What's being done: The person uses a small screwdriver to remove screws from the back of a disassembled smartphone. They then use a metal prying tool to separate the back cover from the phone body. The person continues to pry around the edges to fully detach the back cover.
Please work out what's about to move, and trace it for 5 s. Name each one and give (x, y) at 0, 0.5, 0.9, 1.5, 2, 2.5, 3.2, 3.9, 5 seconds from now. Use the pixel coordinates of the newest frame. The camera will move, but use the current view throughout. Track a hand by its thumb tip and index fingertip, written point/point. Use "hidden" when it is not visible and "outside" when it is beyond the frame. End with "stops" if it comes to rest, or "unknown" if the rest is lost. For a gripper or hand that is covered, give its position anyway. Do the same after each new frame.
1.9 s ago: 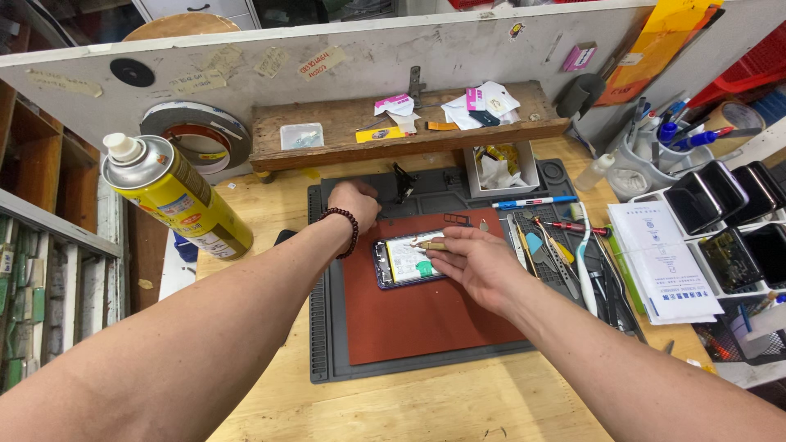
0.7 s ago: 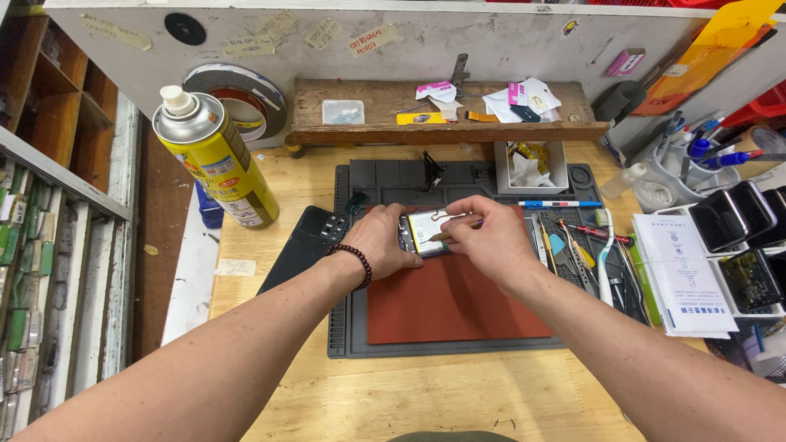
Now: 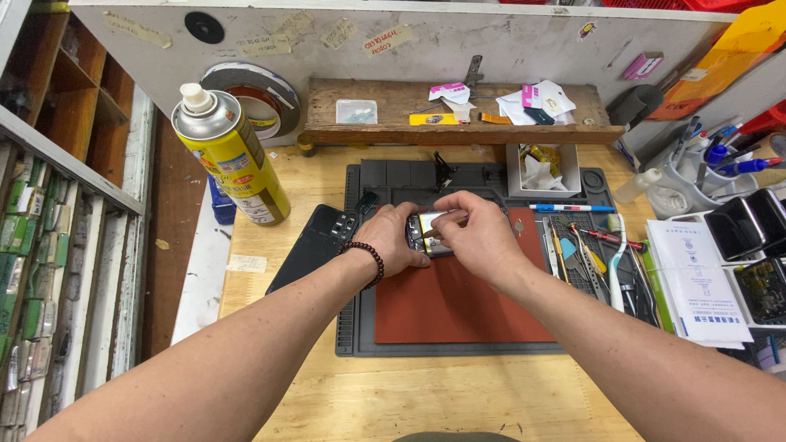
opened blue smartphone: (440, 233) (437, 234) (469, 220) (472, 223) (472, 222) (471, 219) (454, 234) (453, 235) (443, 239)
small brass screwdriver: (442, 230) (439, 228) hidden hidden hidden hidden (449, 223) (463, 227) (457, 229)
left hand: (426, 269)/(416, 211) (429, 269)/(418, 211) (426, 268)/(405, 229) (417, 245)/(410, 221) (413, 244)/(409, 224) (408, 239)/(410, 227) (404, 244)/(409, 240) (396, 254)/(409, 246) (395, 184)/(397, 184)
right hand: (437, 221)/(435, 208) (433, 219)/(431, 206) (408, 221)/(397, 205) (406, 219)/(389, 216) (402, 215)/(385, 208) (417, 212)/(391, 207) (458, 212)/(456, 204) (480, 221)/(474, 214) (471, 219)/(464, 220)

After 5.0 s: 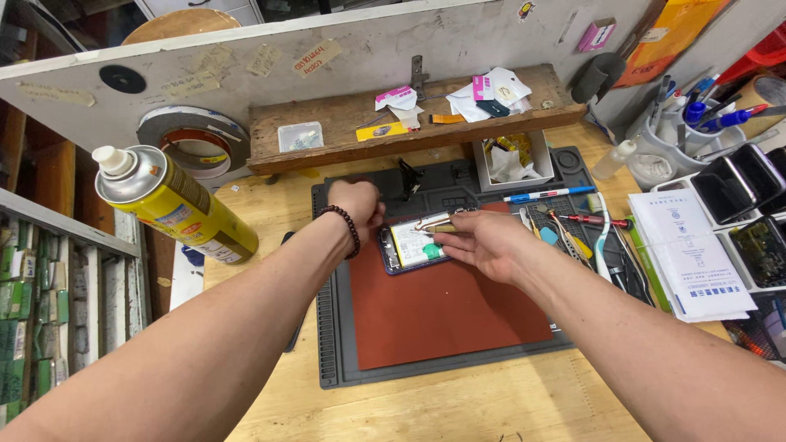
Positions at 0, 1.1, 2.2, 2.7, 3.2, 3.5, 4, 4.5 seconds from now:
opened blue smartphone: (430, 241) (429, 238) (454, 225) (461, 219) (462, 219) (460, 215) (431, 235) (434, 236)
small brass screwdriver: (442, 228) (429, 246) hidden hidden hidden hidden hidden (438, 229)
left hand: (374, 191)/(376, 190) (400, 281)/(379, 226) (407, 270)/(387, 239) (407, 272)/(389, 232) (407, 270)/(389, 229) (403, 270)/(387, 222) (402, 275)/(387, 218) (391, 260)/(404, 220)
right hand: (455, 216)/(449, 217) (424, 239)/(420, 234) (397, 254)/(379, 238) (387, 246)/(396, 241) (397, 237)/(401, 239) (403, 251)/(392, 238) (407, 238)/(400, 231) (445, 219)/(445, 209)

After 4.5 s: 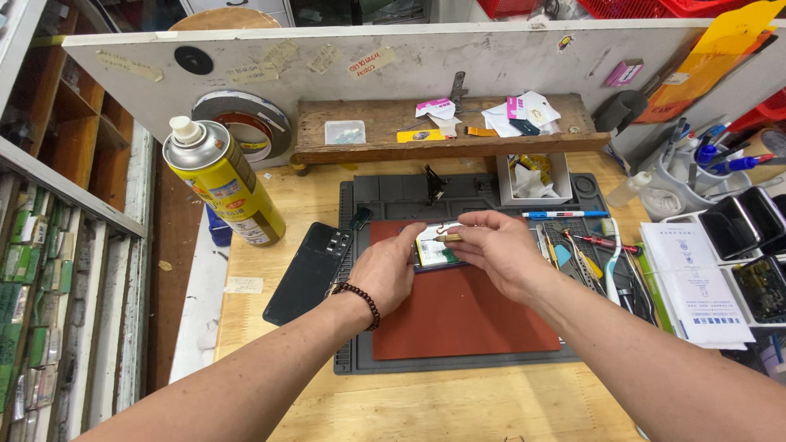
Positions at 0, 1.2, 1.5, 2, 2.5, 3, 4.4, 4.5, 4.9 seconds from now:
opened blue smartphone: (447, 244) (441, 249) (441, 249) (441, 249) (442, 245) (440, 244) (465, 234) stops
small brass screwdriver: (452, 238) (448, 241) (449, 241) (448, 243) (444, 254) (443, 252) hidden hidden hidden
left hand: (405, 262)/(420, 226) (395, 212)/(382, 194) (393, 204)/(391, 192) (384, 197)/(386, 194) (411, 279)/(397, 228) (415, 278)/(400, 227) (421, 270)/(407, 227) stops
right hand: (461, 229)/(460, 220) (458, 232)/(455, 228) (457, 231)/(456, 227) (453, 231)/(451, 227) (440, 247)/(436, 236) (441, 242)/(440, 233) (422, 253)/(400, 235) (424, 261)/(410, 246) (407, 250)/(424, 242)

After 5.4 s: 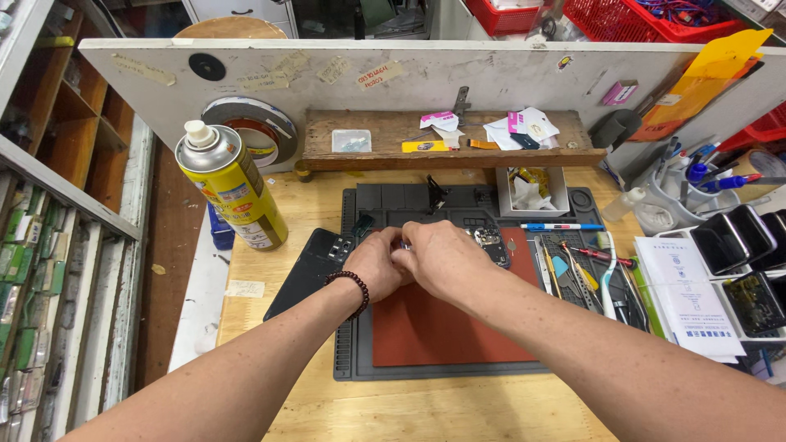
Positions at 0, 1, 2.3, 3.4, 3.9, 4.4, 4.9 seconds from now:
opened blue smartphone: (469, 241) (437, 253) (451, 252) (445, 257) (455, 255) stops
small brass screwdriver: hidden (431, 258) (465, 295) (461, 296) (526, 262) (527, 261) (523, 256)
left hand: (421, 274)/(407, 237) (414, 281)/(403, 234) (403, 282)/(428, 260) (397, 224)/(402, 216) (430, 279)/(429, 236) (434, 285)/(429, 241) (435, 284)/(428, 243)
right hand: (403, 255)/(413, 246) (431, 250)/(427, 242) (483, 284)/(475, 283) (479, 286)/(474, 287) (536, 254)/(532, 245) (534, 253)/(532, 244) (528, 249)/(525, 238)

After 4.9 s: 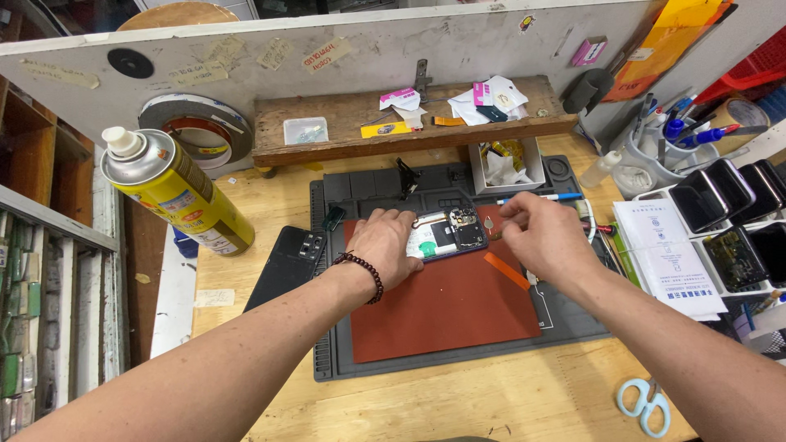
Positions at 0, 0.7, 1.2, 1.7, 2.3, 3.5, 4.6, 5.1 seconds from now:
opened blue smartphone: (438, 235) (435, 234) (424, 226) (414, 213) (413, 202) (403, 198) (409, 233) (402, 233)
small brass screwdriver: (505, 231) (500, 222) (501, 231) (492, 239) (523, 237) hidden hidden hidden
flat metal prying tool: (522, 239) (522, 239) (522, 239) (522, 239) (522, 239) (513, 210) (519, 191) (516, 210)
left hand: (419, 269)/(409, 227) (416, 267)/(408, 228) (404, 244)/(388, 238) (382, 205)/(381, 214) (361, 199)/(380, 208) (356, 202)/(382, 205) (380, 210)/(374, 222) (444, 241)/(428, 229)
right hand: (509, 224)/(506, 213) (508, 219)/(503, 211) (510, 232)/(514, 235) (492, 252)/(505, 256) (521, 252)/(532, 257) (499, 219)/(502, 227) (490, 197)/(493, 195) (478, 216)/(472, 209)

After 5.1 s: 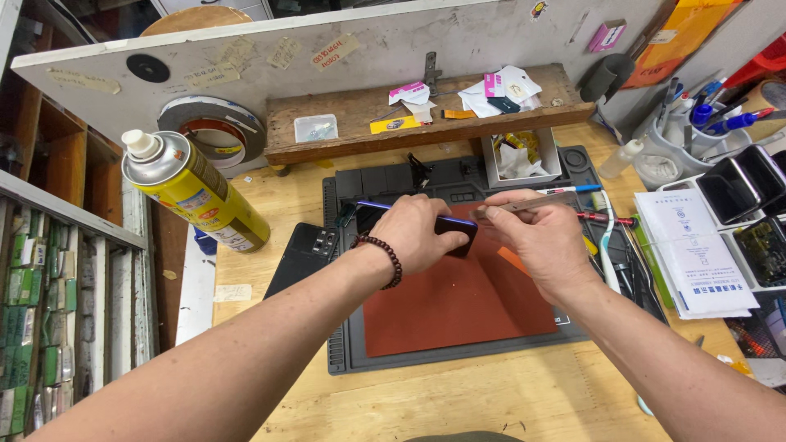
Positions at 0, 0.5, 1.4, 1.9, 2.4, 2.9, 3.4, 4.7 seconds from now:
opened blue smartphone: (415, 228) (414, 227) (410, 228) (412, 226) (415, 227) (421, 227) (418, 223) (443, 234)
flat metal prying tool: (524, 204) (527, 204) (513, 216) (492, 258) (491, 247) (507, 193) (477, 226) (487, 203)
left hand: (458, 236)/(441, 224) (472, 234)/(439, 230) (469, 233)/(438, 228) (464, 226)/(439, 218) (452, 234)/(429, 216) (449, 234)/(422, 223) (452, 232)/(425, 218) (423, 231)/(403, 230)
right hand: (491, 210)/(486, 203) (495, 213)/(490, 209) (479, 222)/(477, 220) (478, 241)/(467, 235) (473, 240)/(471, 233) (470, 212)/(472, 211) (458, 226)/(456, 216) (472, 220)/(473, 211)

